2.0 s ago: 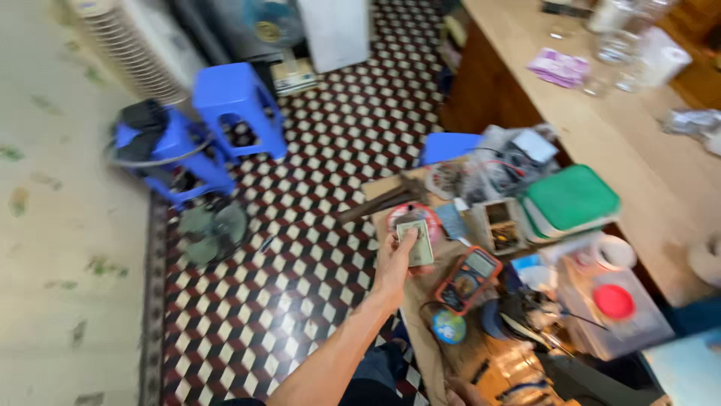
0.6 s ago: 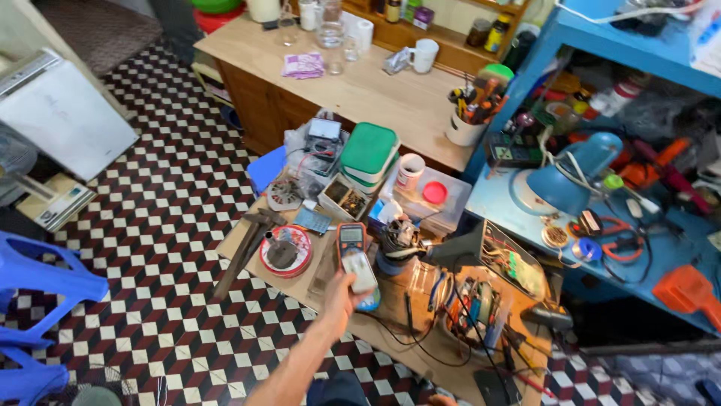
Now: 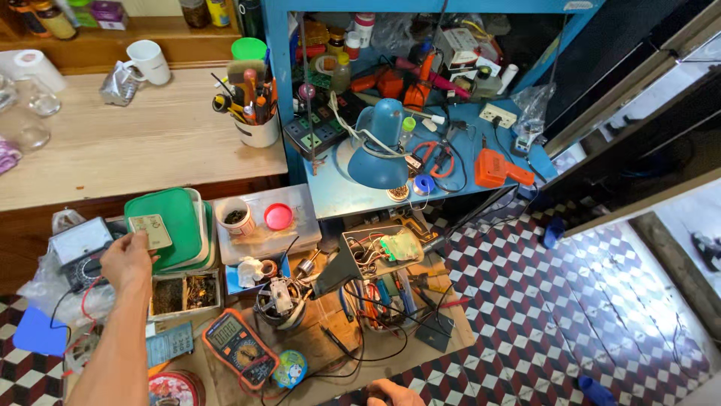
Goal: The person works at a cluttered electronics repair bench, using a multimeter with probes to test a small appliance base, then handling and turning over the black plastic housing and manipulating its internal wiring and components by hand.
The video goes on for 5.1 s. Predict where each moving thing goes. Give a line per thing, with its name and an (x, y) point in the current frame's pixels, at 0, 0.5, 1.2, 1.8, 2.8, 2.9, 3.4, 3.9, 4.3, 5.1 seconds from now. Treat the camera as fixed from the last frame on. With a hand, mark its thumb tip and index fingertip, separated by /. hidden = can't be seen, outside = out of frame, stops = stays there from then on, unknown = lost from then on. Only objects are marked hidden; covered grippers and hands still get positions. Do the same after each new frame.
left hand: (142, 216)/(141, 221) (195, 216)/(125, 206) (215, 272)/(170, 255) (320, 304)/(283, 291) (366, 282)/(338, 226) (367, 283)/(341, 225) (316, 239)/(288, 215) (321, 292)/(315, 282) (311, 296)/(306, 287) (252, 385)/(252, 391)
right hand: (365, 395)/(368, 383) (361, 365)/(366, 353) (436, 387)/(430, 385) (443, 338)/(437, 333) (439, 334)/(431, 333) (439, 334)/(430, 334) (444, 331)/(438, 331) (444, 294)/(436, 293) (436, 296)/(431, 296) (381, 300)/(375, 300)

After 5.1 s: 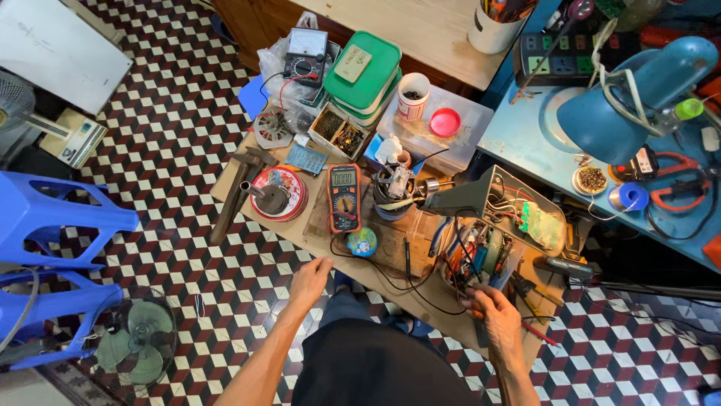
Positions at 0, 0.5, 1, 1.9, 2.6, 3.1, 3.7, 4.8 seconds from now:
orange digital multimeter: (344, 198) (344, 192) (329, 200) (347, 210) stops
black test probe: (407, 257) (407, 257) (407, 257) (407, 257) (407, 257) (407, 257) (407, 257) (468, 331)
left hand: (332, 254)/(330, 257) (370, 214)/(326, 185) (348, 225)/(309, 193) (344, 215)/(325, 191) (344, 236)/(347, 229) (342, 237)/(346, 229) (333, 253)/(337, 243) (453, 314)/(441, 331)
right hand: (479, 290)/(472, 285) (448, 303)/(445, 299) (447, 319)/(446, 316) (430, 355)/(427, 348) (402, 332)/(400, 326) (401, 333)/(401, 328) (405, 318)/(403, 314) (447, 378)/(445, 366)

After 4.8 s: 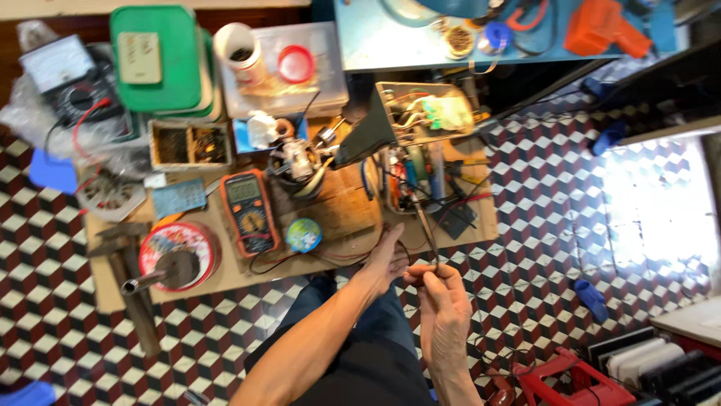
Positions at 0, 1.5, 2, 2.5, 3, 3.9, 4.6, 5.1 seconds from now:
black test probe: (426, 228) (349, 231) (315, 231) (315, 242) (318, 242) (297, 251) (235, 312) (237, 307)
red test probe: hidden (303, 247) (298, 254) (299, 257) (301, 257) (288, 260) (244, 328) (247, 329)
left hand: (402, 221)/(402, 241) (294, 237)/(292, 216) (288, 238)/(299, 218) (288, 235)/(296, 234) (292, 235)/(298, 236) (270, 239)/(283, 239) (202, 304)/(218, 301) (198, 300)/(216, 298)
right hand: (433, 275)/(426, 267) (355, 250)/(351, 237) (327, 245)/(319, 234) (326, 256)/(321, 247) (330, 255)/(323, 247) (304, 260)/(298, 256) (251, 202)/(261, 196) (262, 203)/(253, 199)

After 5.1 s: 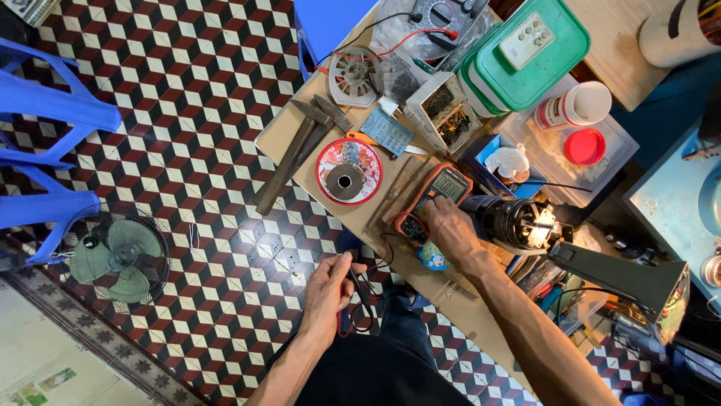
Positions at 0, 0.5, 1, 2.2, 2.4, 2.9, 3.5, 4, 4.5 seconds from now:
orange digital multimeter: (434, 202) (434, 202) (434, 202) (434, 202) (434, 202) (434, 202) (434, 202) (430, 212) (456, 228)
black test probe: (358, 286) (368, 295) (396, 293) (430, 288) (438, 295) (450, 287) (459, 304) (478, 354) (488, 324)
red test probe: (341, 302) (347, 310) (372, 308) (417, 286) (425, 293) (437, 289) (450, 299) (486, 364) (492, 340)
left hand: (345, 256)/(351, 263) (358, 262)/(364, 269) (396, 263)/(397, 269) (431, 269)/(440, 260) (443, 280)/(451, 264) (454, 281)/(461, 269) (447, 241)/(441, 226) (457, 220)/(437, 208) (466, 235)/(465, 233)
right hand: (432, 221)/(431, 213) (438, 218)/(431, 208) (438, 229)/(439, 222) (438, 287)/(421, 282) (449, 293)/(431, 284) (457, 295)/(439, 290) (445, 311)/(436, 300) (460, 350)/(450, 345) (473, 322)/(470, 303)

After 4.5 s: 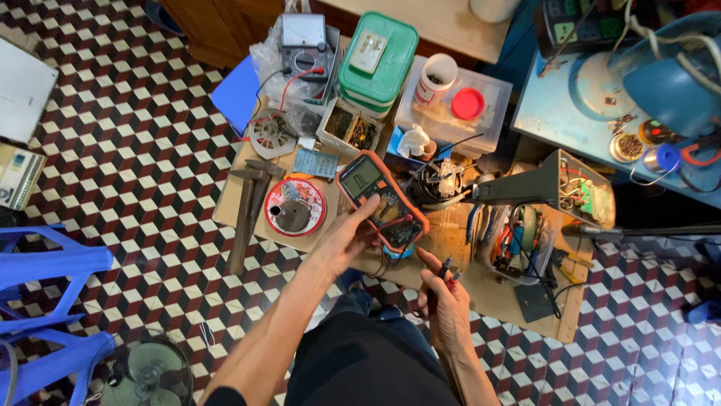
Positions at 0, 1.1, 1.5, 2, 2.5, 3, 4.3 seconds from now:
orange digital multimeter: (382, 203) (323, 161) (333, 132) (401, 80) (343, 125) (301, 148) (344, 165)
black test probe: (444, 270) (390, 265) (404, 138) (429, 118) (375, 160) (343, 177) (375, 186)
red test probe: (453, 281) (402, 271) (414, 149) (429, 125) (376, 166) (347, 183) (372, 187)
left hand: (377, 200)/(387, 202) (318, 176)/(332, 173) (328, 142)/(337, 125) (394, 72)/(388, 76) (333, 118)/(325, 117) (289, 147)/(287, 142) (342, 168)/(338, 151)
right hand: (429, 273)/(423, 259) (362, 270)/(354, 264) (395, 150)/(399, 134) (411, 116)/(412, 113) (359, 160)/(357, 160) (338, 187)/(339, 183) (367, 196)/(392, 172)

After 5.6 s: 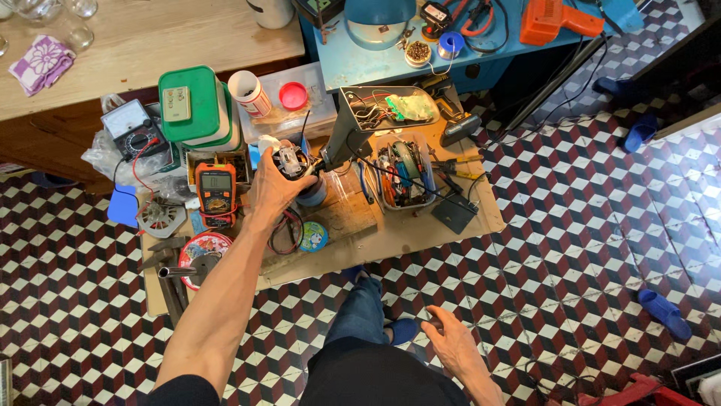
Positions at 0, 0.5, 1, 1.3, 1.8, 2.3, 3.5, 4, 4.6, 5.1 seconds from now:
small round metal motor part: hidden hidden hidden (347, 142) (347, 142) (350, 148) (335, 126) (337, 130) (331, 143) (335, 162)
left hand: (318, 175)/(269, 138) (312, 179)/(265, 147) (312, 185)/(263, 150) (310, 182)/(260, 148) (309, 182)/(261, 154) (311, 186)/(262, 159) (314, 191)/(265, 165) stops
right hand: (424, 323)/(430, 309) (414, 278)/(418, 267) (406, 186)/(407, 180) (379, 164)/(380, 152) (351, 161)/(364, 141) (359, 152)/(370, 144) (352, 150)/(349, 122) (356, 154)/(350, 127) (347, 176)/(344, 160) (353, 189)/(344, 164)

